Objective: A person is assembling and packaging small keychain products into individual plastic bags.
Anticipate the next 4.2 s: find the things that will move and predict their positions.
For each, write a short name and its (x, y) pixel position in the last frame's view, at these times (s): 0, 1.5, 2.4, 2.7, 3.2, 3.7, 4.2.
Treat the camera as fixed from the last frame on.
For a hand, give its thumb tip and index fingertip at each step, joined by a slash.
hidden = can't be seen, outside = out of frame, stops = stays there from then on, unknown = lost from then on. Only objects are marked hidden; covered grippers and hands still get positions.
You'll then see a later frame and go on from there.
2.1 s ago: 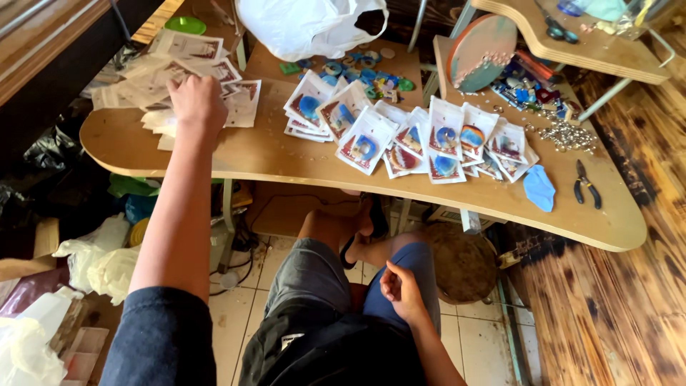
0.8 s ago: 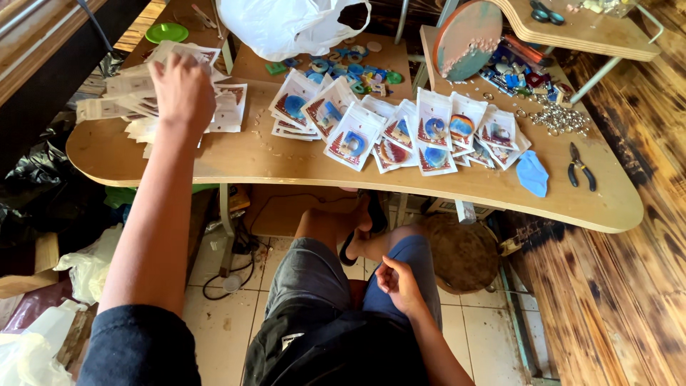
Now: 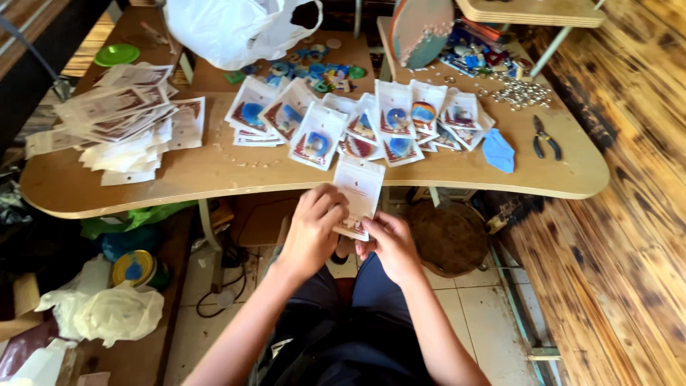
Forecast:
empty white plastic pouch with red tree print: (357, 196) (334, 239) (332, 234) (331, 231) (337, 233) (351, 141) (338, 113)
left hand: (332, 218)/(343, 219) (295, 215)/(357, 200) (299, 203)/(352, 196) (300, 197)/(341, 196) (316, 198)/(344, 201) (316, 228)/(351, 231) (355, 267)/(360, 268)
right hand: (364, 222)/(360, 228) (351, 252)/(349, 260) (353, 246)/(350, 260) (349, 251)/(350, 269) (354, 249)/(354, 269) (367, 165)/(362, 192) (354, 123)/(366, 136)

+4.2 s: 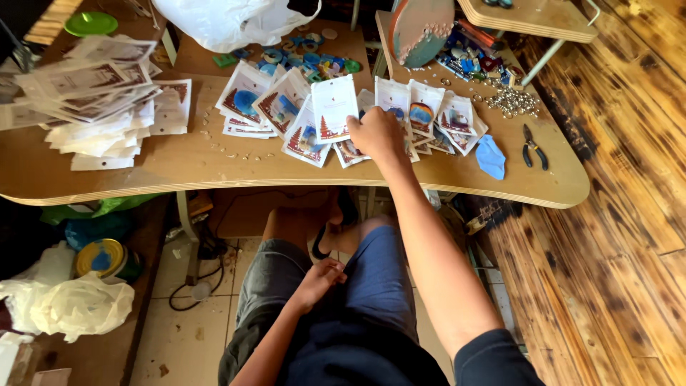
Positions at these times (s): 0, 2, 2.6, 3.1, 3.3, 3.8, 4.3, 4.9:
blue resin keychain with metal ring: hidden (464, 73) (390, 191) (367, 162) (371, 160) (364, 148) (361, 144) (366, 139)
small light blue cloth: (490, 158) (490, 158) (490, 158) (488, 148) (497, 149) (380, 140) (370, 139) (377, 132)
right hand: (350, 121)/(362, 135) (453, 83)/(461, 85) (383, 200)/(399, 176) (479, 154)/(489, 142) (504, 149)/(505, 143) (390, 134)/(396, 129) (371, 134)/(373, 131) (373, 129)/(374, 126)

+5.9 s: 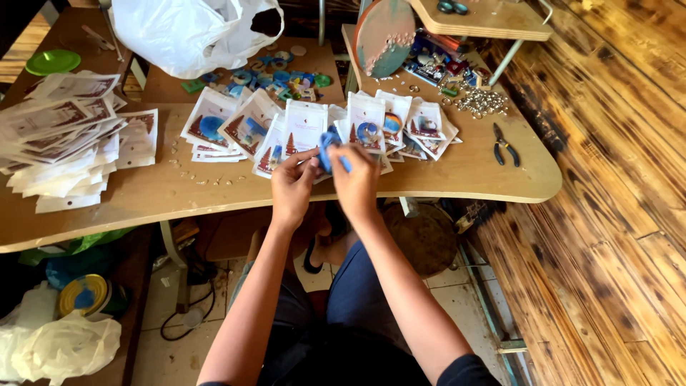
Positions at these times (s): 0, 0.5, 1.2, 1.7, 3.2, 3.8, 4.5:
small light blue cloth: (332, 149) (332, 147) (318, 151) (317, 155) (327, 163) (347, 169) (462, 144)
right hand: (328, 150)/(327, 153) (327, 149)/(325, 153) (318, 152)/(316, 158) (316, 160)/(316, 162) (320, 167)/(320, 173) (344, 168)/(342, 173) (450, 150)/(459, 135)

